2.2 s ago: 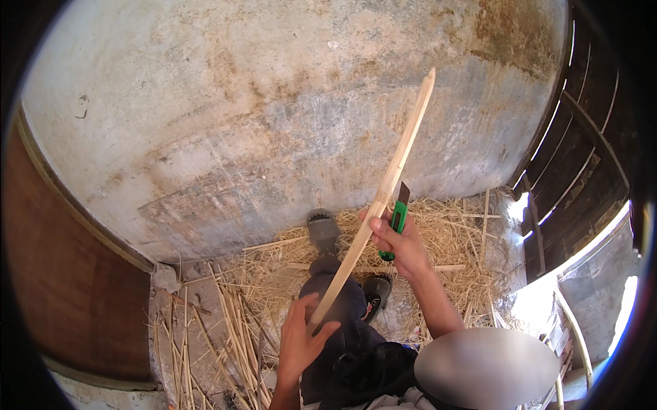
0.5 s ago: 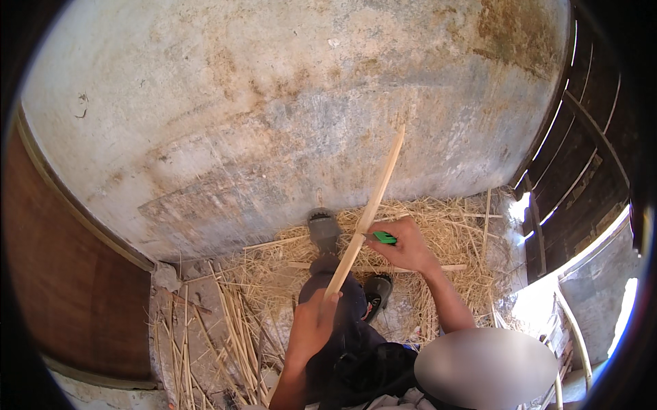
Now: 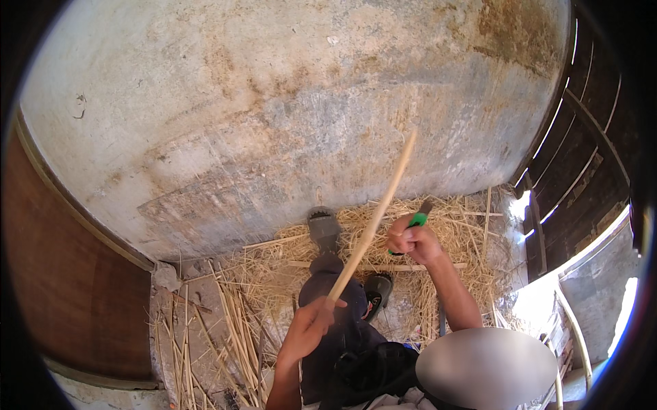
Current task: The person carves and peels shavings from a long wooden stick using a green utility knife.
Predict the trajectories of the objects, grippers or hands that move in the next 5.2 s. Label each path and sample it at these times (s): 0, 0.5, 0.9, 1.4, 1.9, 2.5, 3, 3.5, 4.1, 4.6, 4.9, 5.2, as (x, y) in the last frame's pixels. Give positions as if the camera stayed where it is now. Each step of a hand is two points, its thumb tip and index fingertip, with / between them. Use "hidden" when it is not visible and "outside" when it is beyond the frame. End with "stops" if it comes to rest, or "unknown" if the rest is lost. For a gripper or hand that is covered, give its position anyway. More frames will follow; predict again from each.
long pointed wooden stick: (375, 223) (369, 207) (386, 216) (381, 218) (368, 220) (366, 217) (358, 226) (374, 266) (354, 241) (357, 238) (357, 242) (362, 250)
green utility knife: (416, 222) (440, 208) (412, 225) (400, 240) (377, 266) (377, 265) (372, 268) (436, 182) (372, 277) (369, 281) (373, 277) (386, 257)
left hand: (328, 302)/(341, 304) (324, 308)/(342, 312) (338, 312)/(347, 310) (349, 295)/(348, 275) (343, 293)/(333, 273) (341, 298)/(332, 280) (336, 305)/(329, 290) (343, 333)/(338, 319) (336, 314)/(327, 295) (339, 313)/(331, 295) (341, 316)/(334, 298) (342, 323)/(335, 306)
right hand: (402, 234)/(402, 247) (438, 207)/(437, 197) (394, 221)/(378, 211) (373, 242)/(357, 233) (369, 278)/(372, 257) (369, 276)/(370, 249) (365, 276)/(366, 252) (431, 186)/(431, 178) (364, 287)/(370, 268) (360, 290)/(366, 272) (363, 287)/(370, 269) (380, 255)/(387, 241)

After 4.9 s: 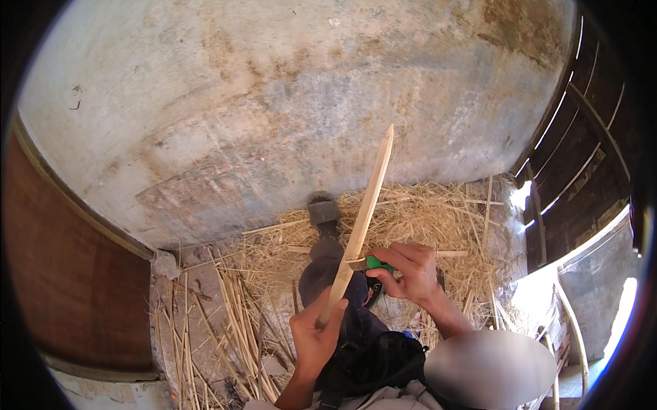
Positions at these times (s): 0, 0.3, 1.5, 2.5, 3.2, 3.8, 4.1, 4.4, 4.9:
long pointed wooden stick: (360, 227) (365, 235) (353, 217) (402, 255) (359, 220) (355, 229) (350, 242) (359, 225) (362, 225)
green utility knife: (376, 263) (390, 243) (403, 228) (416, 175) (371, 264) (384, 225) (433, 174) (380, 264) (374, 262)
left hand: (342, 303)/(336, 285) (344, 310)/(337, 293) (324, 295)/(346, 298) (354, 319)/(353, 308) (339, 297)/(334, 283) (344, 306)/(340, 294) (335, 308)/(330, 298) (338, 299)/(333, 285) (342, 302)/(336, 289)
right hand: (366, 273)/(373, 255) (383, 241)/(391, 226) (393, 234)/(391, 222) (412, 186)/(413, 182) (359, 276)/(363, 254) (384, 226)/(388, 213) (433, 174)/(426, 178) (370, 270)/(374, 252) (361, 272)/(368, 252)

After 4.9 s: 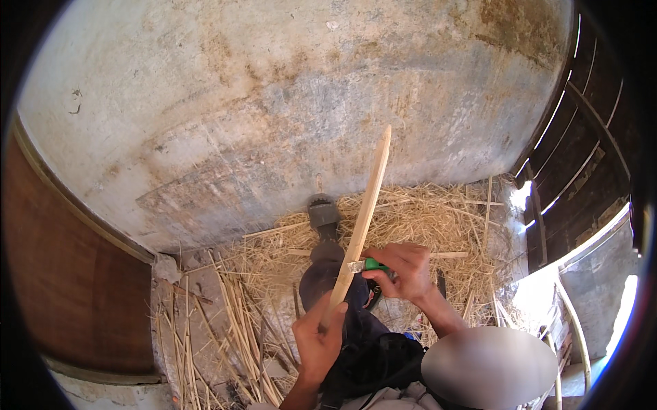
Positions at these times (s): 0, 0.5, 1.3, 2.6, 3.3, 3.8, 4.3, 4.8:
long pointed wooden stick: (361, 228) (360, 242) (356, 240) (351, 219) (360, 244) (358, 232) (364, 250) (362, 240)
green utility knife: (374, 264) (400, 208) (428, 199) (364, 267) (418, 208) (371, 273) (406, 210) (399, 245)
left hand: (342, 304)/(336, 291) (341, 316)/(336, 303) (335, 307)/(327, 291) (329, 303)/(339, 293) (340, 316)/(339, 307) (340, 307)/(338, 294) (342, 320)/(340, 311) (342, 310)/(338, 297)
right hand: (361, 274)/(367, 254) (393, 204)/(399, 193) (424, 206)/(430, 195) (354, 278)/(359, 260) (410, 213)/(409, 206) (361, 284)/(368, 264) (392, 216)/(398, 206) (387, 250)/(391, 238)

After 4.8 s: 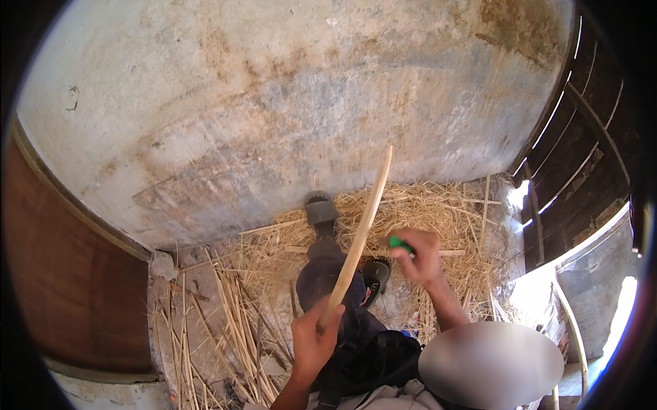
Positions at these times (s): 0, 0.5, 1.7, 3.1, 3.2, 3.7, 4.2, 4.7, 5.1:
long pointed wooden stick: (360, 238) (363, 234) (343, 249) (348, 250) (346, 243) (349, 231) (347, 230) (350, 251) (339, 257)
green utility knife: (398, 243) (381, 254) (418, 188) (434, 176) (417, 201) (363, 267) (362, 265) (389, 205) (421, 183)
left hand: (340, 308)/(336, 295) (343, 307)/(338, 295) (329, 315)/(321, 302) (331, 315)/(324, 301) (328, 311)/(322, 297) (333, 302)/(327, 287) (332, 304)/(325, 291) (334, 317)/(329, 305) (325, 320)/(324, 312)
right hand: (386, 247)/(390, 236) (368, 265)/(377, 248) (410, 192)/(410, 191) (432, 182)/(428, 183) (413, 205)/(412, 201) (356, 278)/(363, 262) (354, 274)/(362, 258) (379, 211)/(384, 202) (420, 185)/(425, 183)

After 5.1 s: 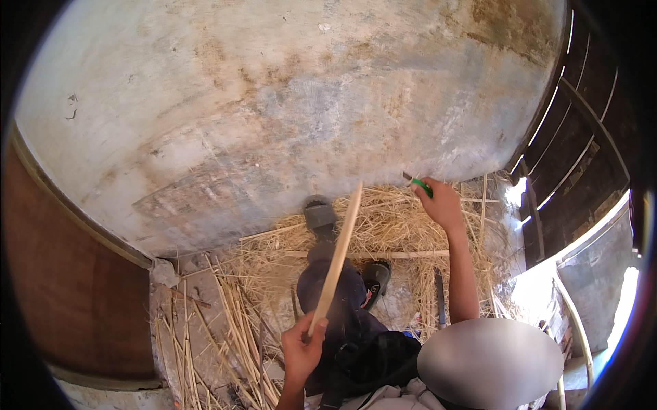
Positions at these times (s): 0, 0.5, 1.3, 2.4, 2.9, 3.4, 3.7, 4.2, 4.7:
long pointed wooden stick: (339, 259) (343, 231) (357, 232) (352, 225) (344, 225) (340, 258) (337, 231) (348, 230) (344, 233)
green utility knife: (419, 183) (419, 210) (420, 204) (368, 262) (362, 260) (451, 159) (397, 229) (359, 274) (359, 263)
left hand: (327, 322)/(325, 313) (322, 306)/(341, 302) (326, 303)/(353, 306) (332, 304)/(343, 293) (326, 306)/(336, 294) (324, 321)/(331, 312) (321, 308)/(329, 296) (328, 306)/(332, 292) (327, 309)/(333, 297)
right hand: (418, 186)/(423, 184) (420, 217)/(414, 197) (420, 210)/(411, 197) (360, 275)/(362, 254) (355, 272)/(357, 250) (443, 166)/(439, 166) (389, 233)/(390, 222) (353, 284)/(359, 268) (353, 275)/(358, 257)

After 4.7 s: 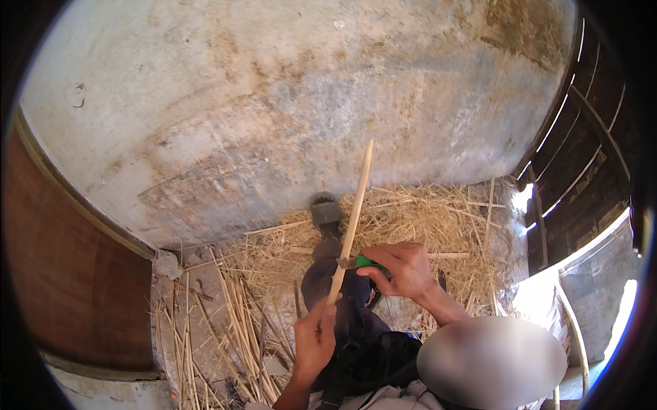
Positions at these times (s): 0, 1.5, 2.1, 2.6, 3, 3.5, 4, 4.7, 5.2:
long pointed wooden stick: (351, 232) (357, 231) (354, 245) (360, 230) (357, 229) (356, 233) (390, 274) (359, 231) (362, 239)
green utility knife: (365, 262) (371, 261) (419, 188) (370, 271) (369, 268) (373, 258) (436, 159) (366, 275) (380, 252)
left hand: (331, 307)/(337, 295) (337, 307)/(341, 295) (337, 313)/(335, 302) (340, 303)/(336, 290) (340, 306)/(335, 293) (340, 312)/(335, 299) (353, 333)/(349, 321) (341, 304)/(331, 291) (342, 308)/(333, 296)
right hand: (358, 274)/(365, 256) (360, 272)/(367, 254) (422, 189)/(413, 196) (361, 283)/(365, 262) (360, 278)/(368, 259) (367, 259)/(376, 241) (429, 165)/(427, 168) (359, 286)/(365, 266) (367, 263)/(376, 248)

